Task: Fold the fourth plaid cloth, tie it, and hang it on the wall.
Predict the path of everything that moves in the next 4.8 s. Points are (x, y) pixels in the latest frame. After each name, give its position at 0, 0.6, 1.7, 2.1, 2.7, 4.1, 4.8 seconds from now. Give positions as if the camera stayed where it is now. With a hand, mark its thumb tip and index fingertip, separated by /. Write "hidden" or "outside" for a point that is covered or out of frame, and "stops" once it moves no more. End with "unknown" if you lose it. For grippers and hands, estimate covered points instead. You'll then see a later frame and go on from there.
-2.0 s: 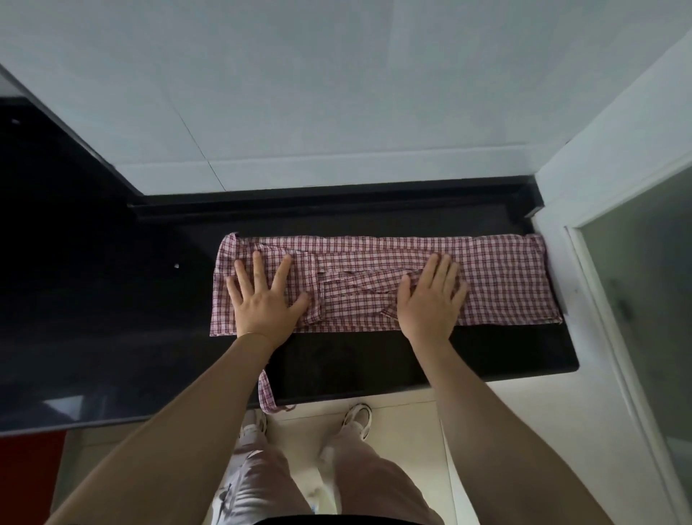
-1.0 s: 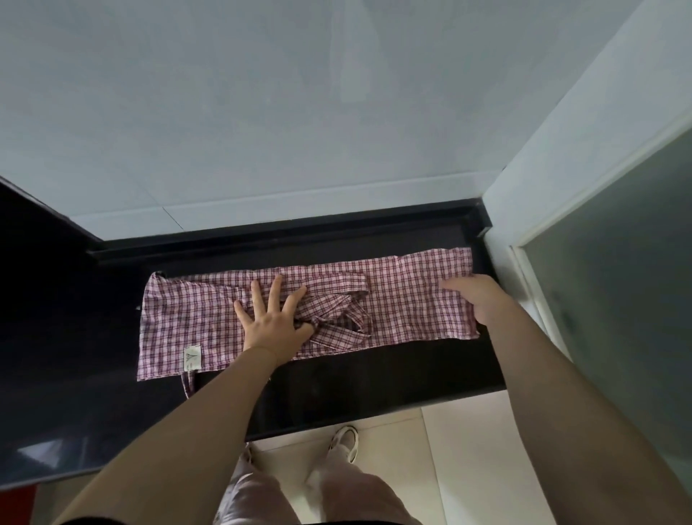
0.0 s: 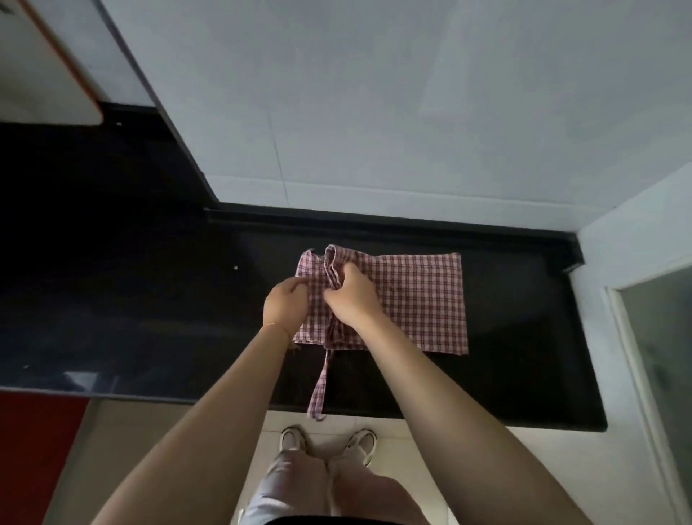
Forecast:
pink plaid cloth with ties: (381, 302) (371, 299) (373, 299) (386, 297) (350, 299) (373, 306) (371, 306)
left hand: (298, 286)/(310, 277) (305, 281)/(307, 285) (351, 303)/(337, 266) (396, 331)/(388, 279) (313, 304)/(306, 290) (357, 315)/(345, 286) (380, 308)/(378, 274)
right hand: (326, 287)/(334, 276) (359, 278)/(355, 273) (428, 288)/(452, 293) (424, 286)/(433, 277) (354, 292)/(367, 274) (363, 295)/(372, 281) (390, 292)/(388, 272)

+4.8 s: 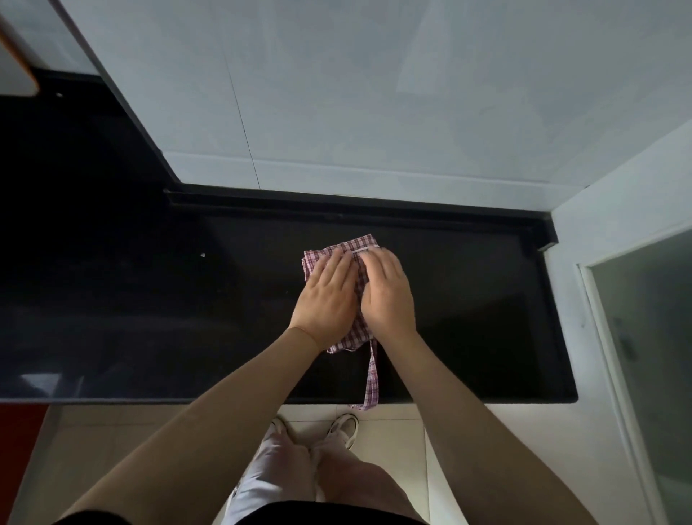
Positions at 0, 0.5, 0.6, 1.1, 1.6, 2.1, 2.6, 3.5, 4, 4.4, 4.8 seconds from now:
pink plaid cloth with ties: (348, 290) (345, 295) (346, 295) (389, 218) (371, 297) (379, 290) (377, 298) (373, 317) (453, 171) (493, 45) outside
left hand: (358, 293)/(355, 257) (349, 310)/(339, 263) (350, 311)/(340, 263) (348, 255)/(332, 191) (339, 324)/(353, 298) (354, 283)/(341, 284) (381, 289)/(385, 261) (380, 331)/(377, 295) (483, 148)/(450, 158) outside/(481, 30) outside
right hand: (368, 276)/(366, 255) (369, 279)/(387, 260) (367, 281)/(378, 280) (397, 239)/(402, 221) (376, 334)/(373, 310) (401, 292)/(408, 284) (393, 286)/(402, 288) (401, 317)/(398, 289) (588, 106)/(568, 135) outside outside/(646, 38)

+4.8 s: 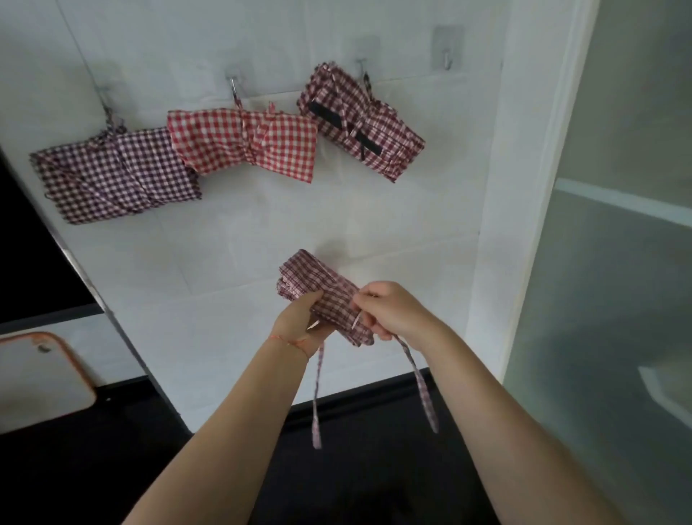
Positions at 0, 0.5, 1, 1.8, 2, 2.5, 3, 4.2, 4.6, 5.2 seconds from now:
pink plaid cloth with ties: (328, 296) (359, 284) (366, 322) (335, 266) (332, 277) (334, 310) (330, 324) (334, 399) (324, 443) (362, 476)
left hand: (327, 298)/(329, 298) (352, 285)/(362, 292) (356, 314)/(367, 309) (334, 281)/(340, 271) (334, 289)/(338, 283) (335, 319)/(339, 317) (330, 338)/(329, 328) (332, 380)/(343, 385) (322, 427)/(337, 431) (349, 479)/(347, 459)
right hand: (359, 298)/(354, 311) (378, 313)/(384, 333) (375, 286)/(384, 263) (357, 325)/(346, 340) (353, 356)/(340, 364) (361, 375)/(353, 380) (350, 332)/(354, 339) (335, 387)/(326, 386) (329, 423)/(349, 456) (340, 458)/(351, 478)

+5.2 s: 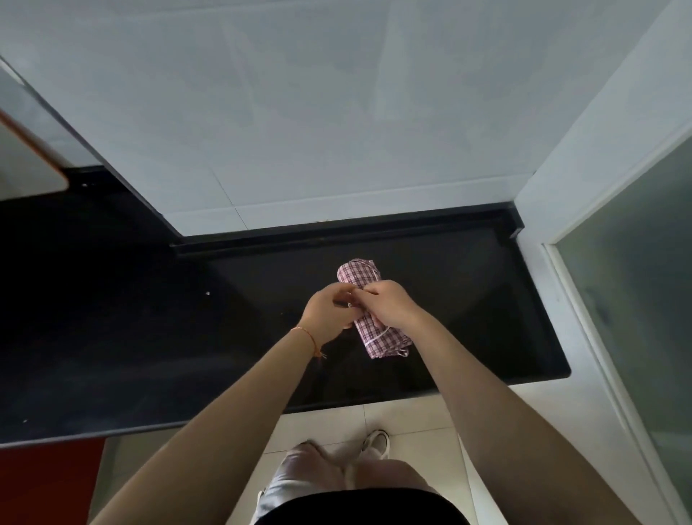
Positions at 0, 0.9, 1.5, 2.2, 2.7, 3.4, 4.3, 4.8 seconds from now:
pink plaid cloth with ties: (373, 310) (353, 315) (353, 317) (354, 320) (348, 314) (353, 307) stops
left hand: (357, 309)/(358, 290) (364, 278)/(372, 285) (364, 287)/(365, 292) (353, 279)/(359, 280) (348, 283)/(354, 282) (329, 293)/(335, 291) (322, 291)/(330, 292) (349, 262)/(344, 237)
right hand: (351, 289)/(360, 310) (371, 291)/(368, 296) (365, 272)/(348, 270) (355, 303)/(355, 309) (353, 285)/(352, 287) (375, 280)/(374, 292) (388, 275)/(392, 279) (372, 300)/(373, 295)

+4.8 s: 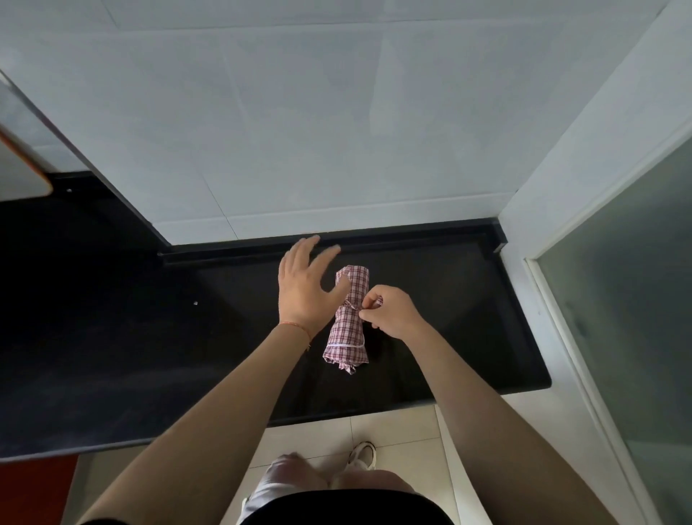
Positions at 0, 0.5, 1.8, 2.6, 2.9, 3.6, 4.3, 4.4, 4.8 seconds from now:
pink plaid cloth with ties: (348, 317) (350, 317) (350, 332) (357, 330) stops
left hand: (341, 274)/(336, 249) (340, 295)/(339, 310) (339, 328)/(336, 321) (355, 302)/(362, 299) (356, 301)/(359, 302) (356, 301)/(363, 311) (359, 299)/(364, 307) (357, 299)/(362, 311) (357, 304)/(355, 302)
right hand: (362, 312)/(363, 307) (363, 306)/(363, 301) (363, 300)/(360, 294) (360, 291)/(359, 282) (355, 273)/(357, 238) (364, 299)/(357, 286) (369, 303)/(356, 297) (371, 304)/(359, 303) (369, 310)/(371, 302)

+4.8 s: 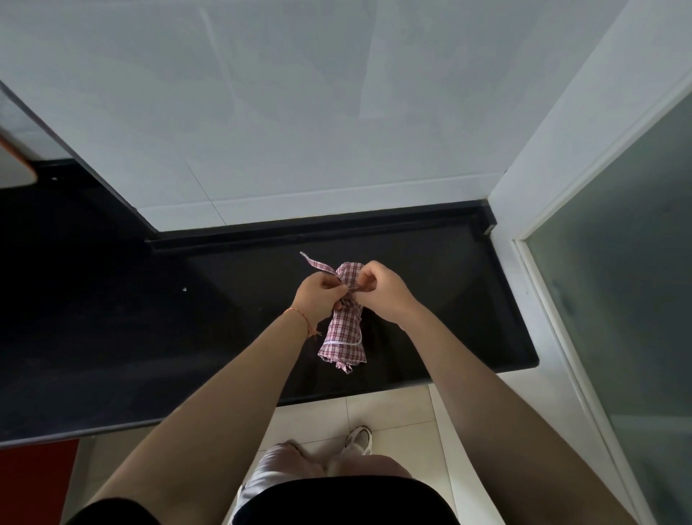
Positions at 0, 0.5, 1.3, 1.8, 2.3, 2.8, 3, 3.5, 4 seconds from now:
pink plaid cloth with ties: (345, 315) (345, 314) (344, 303) (345, 296) (344, 297) (343, 296) (343, 298) (343, 191) outside
left hand: (344, 287)/(342, 285) (352, 293)/(353, 290) (334, 285)/(332, 281) (341, 280)/(343, 280) (347, 275)/(342, 294) (332, 282)/(331, 302) (325, 285)/(321, 301) (326, 160)/(298, 173) outside
right hand: (356, 292)/(358, 284) (349, 287)/(347, 278) (347, 290)/(340, 292) (352, 288)/(343, 285) (354, 288)/(348, 284) (367, 284)/(364, 282) (367, 285)/(364, 281) (378, 152)/(371, 155) unknown

